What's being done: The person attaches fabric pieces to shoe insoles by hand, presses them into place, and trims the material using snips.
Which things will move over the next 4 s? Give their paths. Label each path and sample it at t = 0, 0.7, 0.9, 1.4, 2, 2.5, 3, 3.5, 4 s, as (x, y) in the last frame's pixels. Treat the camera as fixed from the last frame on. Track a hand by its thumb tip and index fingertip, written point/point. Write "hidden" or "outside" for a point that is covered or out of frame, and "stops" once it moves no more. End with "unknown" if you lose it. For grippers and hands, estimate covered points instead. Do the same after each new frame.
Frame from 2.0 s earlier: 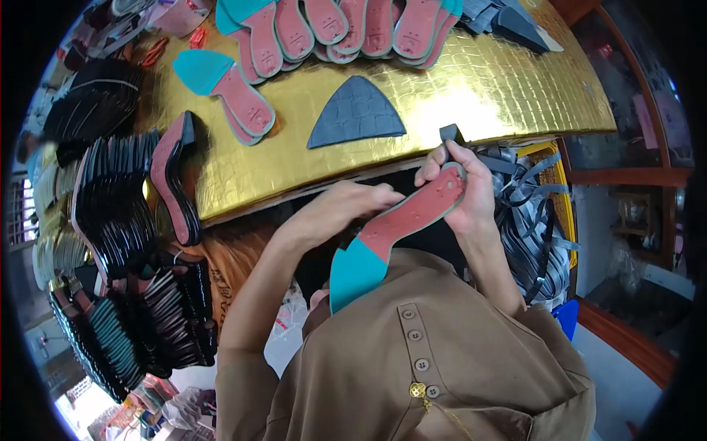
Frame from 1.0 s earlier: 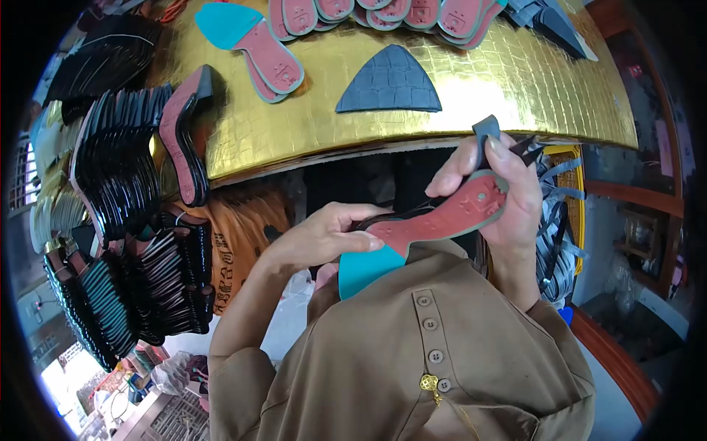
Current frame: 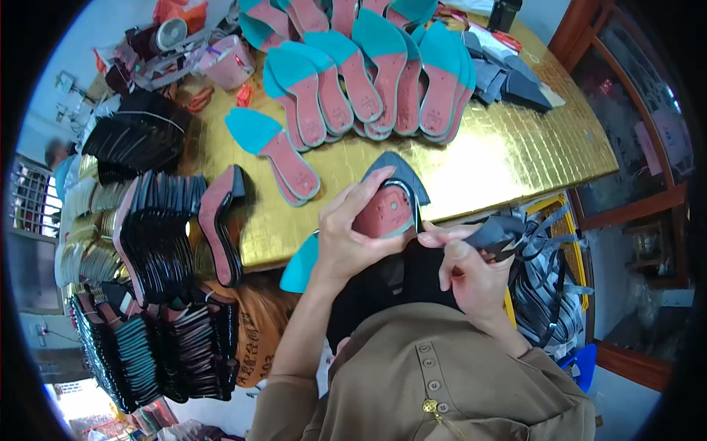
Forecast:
pink insole with teal toe: (359, 226) (415, 249) (438, 246) (487, 186) (436, 241) (456, 240) (463, 247) (474, 198) (438, 182)
long dark fabric strip: (486, 234) (472, 202) (478, 199) (468, 170) (439, 219) (474, 184) (488, 202) (509, 129) (459, 142)
orange-handled snips: (503, 249) (487, 230) (487, 229) (487, 228) (482, 244) (514, 193) (536, 166) (558, 136) hidden
left hand: (407, 230)/(391, 172) (390, 148)/(390, 133) (402, 151)/(403, 141) (407, 197)/(410, 186) (409, 290)/(418, 244) (461, 310)/(440, 253) (469, 309)/(450, 242) (478, 260)/(470, 181) (449, 240)/(440, 156)
right hand: (452, 236)/(440, 231) (446, 205)/(430, 196) (458, 221)/(443, 206) (467, 234)/(464, 166) (461, 218)/(434, 207) (494, 186)/(482, 180) (500, 194)/(475, 206) (525, 125)/(526, 139) (492, 154)/(477, 177)

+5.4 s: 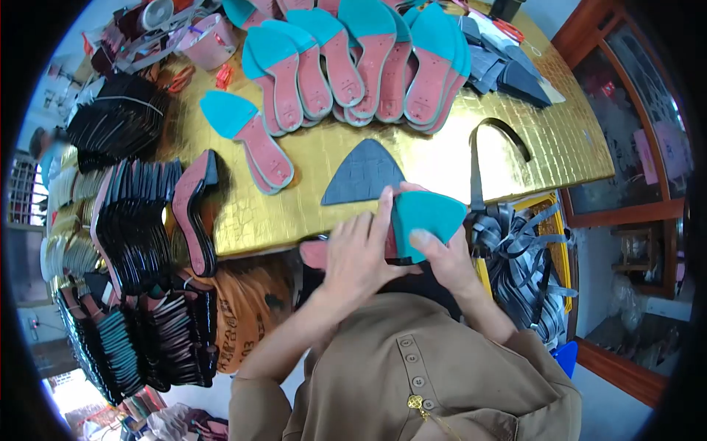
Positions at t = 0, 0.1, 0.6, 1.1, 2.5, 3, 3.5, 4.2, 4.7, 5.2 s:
pink insole with teal toe: (398, 234) (402, 246) (388, 279) (366, 279) (322, 192) (319, 183) (299, 195) (330, 241) (287, 259) (320, 252)
orange-handled snips: hidden hidden hidden hidden hidden hidden hidden (357, 187) (369, 198) (372, 179)
left hand: (409, 270)/(387, 198) (407, 269)/(383, 231) (358, 308)/(353, 314) (352, 260)/(358, 272) (293, 179)/(326, 156) (292, 176)/(328, 165) (269, 189)/(306, 204) (299, 228)/(333, 226) (287, 274)/(292, 242) (331, 298)/(342, 276)
right hand: (427, 220)/(412, 194) (418, 233)/(407, 211) (402, 239)/(393, 237) (376, 222)/(363, 221) (336, 179)/(341, 201) (345, 218)/(345, 233) (338, 269)/(348, 281) (324, 197)/(338, 212) (360, 191)/(371, 179) (367, 192)/(371, 178)

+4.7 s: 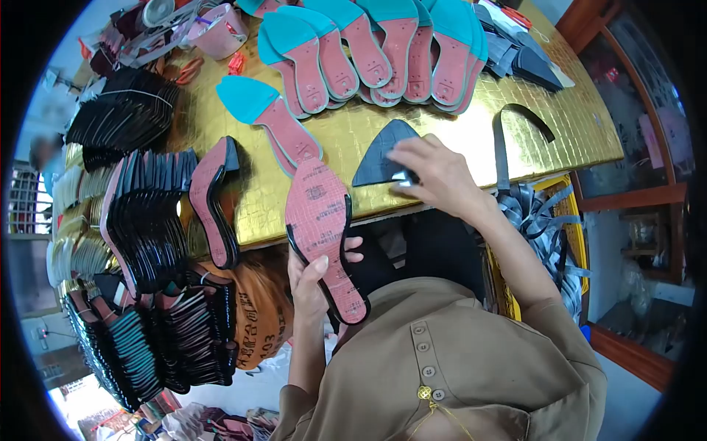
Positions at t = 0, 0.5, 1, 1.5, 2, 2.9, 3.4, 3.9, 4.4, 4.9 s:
pink insole with teal toe: (325, 240) (359, 232) (411, 251) (417, 242) (418, 237) (366, 214) (360, 227) (402, 238) (413, 242) (416, 241)
orange-handled snips: (404, 176) (404, 159) (400, 160) (404, 161) (397, 155) (436, 181) (461, 200) (462, 210) (455, 198) (465, 203)
dark triangular fabric piece: (387, 154) (385, 149) (377, 158) (378, 157) (378, 161) (395, 186) (411, 185) (407, 194) (390, 214) (402, 206)
left hand: (327, 255)/(328, 223) (376, 278)/(382, 256) (418, 269)/(412, 241) (416, 263)/(413, 233) (420, 249)/(417, 220) (391, 240)/(399, 220) (351, 254)/(371, 229) (389, 275)/(397, 239) (396, 260)/(397, 238) (383, 231)/(400, 221)
right hand: (396, 169)/(406, 157) (400, 172)/(403, 157) (396, 175)/(402, 158) (400, 173)/(404, 160) (400, 163)/(401, 154) (431, 216)/(426, 201) (450, 173)/(441, 180) (445, 191)/(432, 202) (439, 197)/(436, 212) (441, 205)/(436, 210)

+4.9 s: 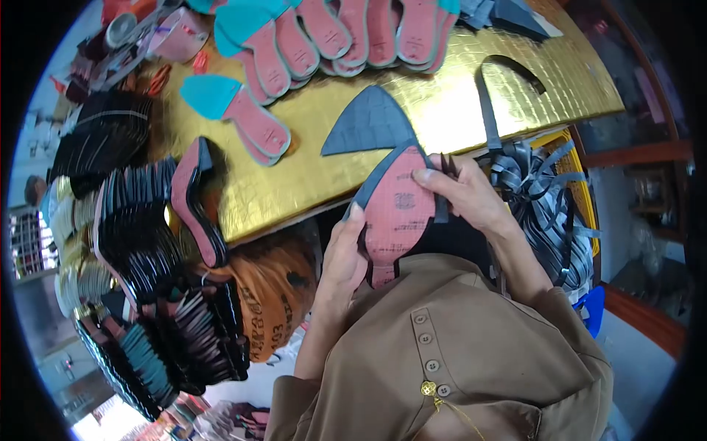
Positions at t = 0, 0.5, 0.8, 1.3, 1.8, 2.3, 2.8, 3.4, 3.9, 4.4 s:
pink insole with teal toe: (393, 218) (416, 199) (334, 182) (158, 199) (184, 211) stops
long dark fabric strip: (483, 88) (483, 88) (483, 88) (483, 88) (483, 88) (549, 200) (505, 209) (411, 227) (364, 216) (462, 225)
orange-handled snips: (449, 169) (466, 167) (500, 179) (539, 195) (564, 207) (611, 213) (583, 193) hidden hidden hidden
dark triangular fabric piece: (378, 180) (382, 166) (350, 180) hidden hidden hidden hidden hidden hidden (203, 152)
left hand: (361, 209)/(381, 196) (398, 263)/(372, 219) (350, 236)/(312, 212) (190, 224)/(170, 228) (454, 137)/(478, 111) (441, 258)/(447, 244) (437, 219)/(440, 216) (308, 279)/(305, 279) (338, 215)/(334, 186) (318, 369)/(319, 368)
right hand: (421, 174)/(417, 180) (445, 168)/(441, 182) (563, 163)/(553, 160) (539, 206)/(544, 204) (551, 206)/(551, 219) (596, 211)/(586, 199) (568, 187)/(568, 197) (546, 181)/(547, 188) (377, 209)/(357, 186) (600, 100)/(598, 91)

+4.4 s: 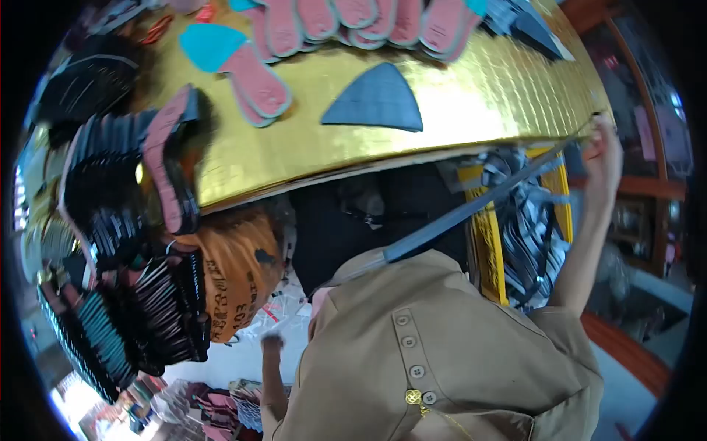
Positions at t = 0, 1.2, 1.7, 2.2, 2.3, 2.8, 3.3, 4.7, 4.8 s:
long dark fabric strip: (453, 218) (403, 211) (494, 240) (352, 198) (349, 200) (374, 234) (418, 211) (395, 210) (397, 212)
left hand: (280, 354)/(281, 353) (378, 230)/(373, 222) (264, 336)/(262, 326) (274, 299)/(271, 288) (313, 246)/(305, 232) (272, 274)/(280, 276) (306, 339)/(296, 340) (380, 215)/(387, 205) (380, 214)/(387, 204)
right hand: (603, 125)/(602, 117) (467, 197)/(469, 190) (624, 204)/(627, 209) (415, 207)/(407, 191) (403, 201)/(401, 182) (475, 224)/(483, 223) (457, 211)/(464, 186) (425, 188)/(407, 193) (423, 191)/(404, 194)

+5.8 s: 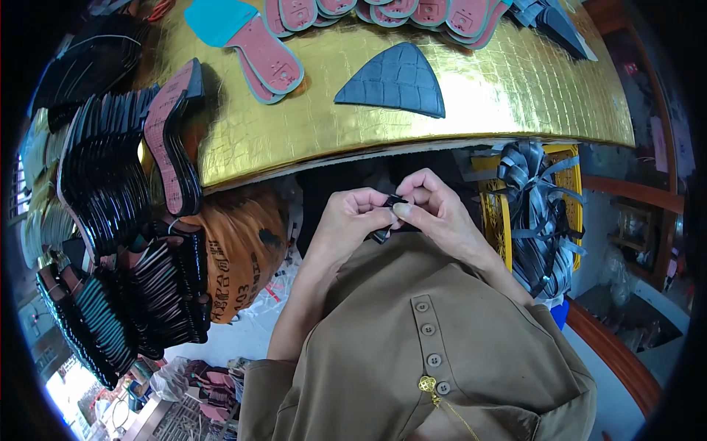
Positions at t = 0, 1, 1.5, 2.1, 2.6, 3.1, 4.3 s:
long dark fabric strip: (392, 204) (402, 178) outside (529, 70) (545, 105) (503, 64) (533, 100)
orange-handled snips: hidden hidden (539, 28) (527, 115) hidden (572, 96) hidden
pink insole with teal toe: (251, 36) (246, 31) (364, 21) (374, 206) hidden (375, 127) (477, 114)
pink insole with teal toe: (255, 86) (259, 80) (333, 80) (337, 174) outside outside outside
left hand: (393, 215)/(397, 209) outside outside (353, 179)/(381, 134) unknown
right hand: (401, 207)/(402, 204) (416, 191)/(408, 190) (483, 4)/outside (444, 59)/(424, 19) unknown

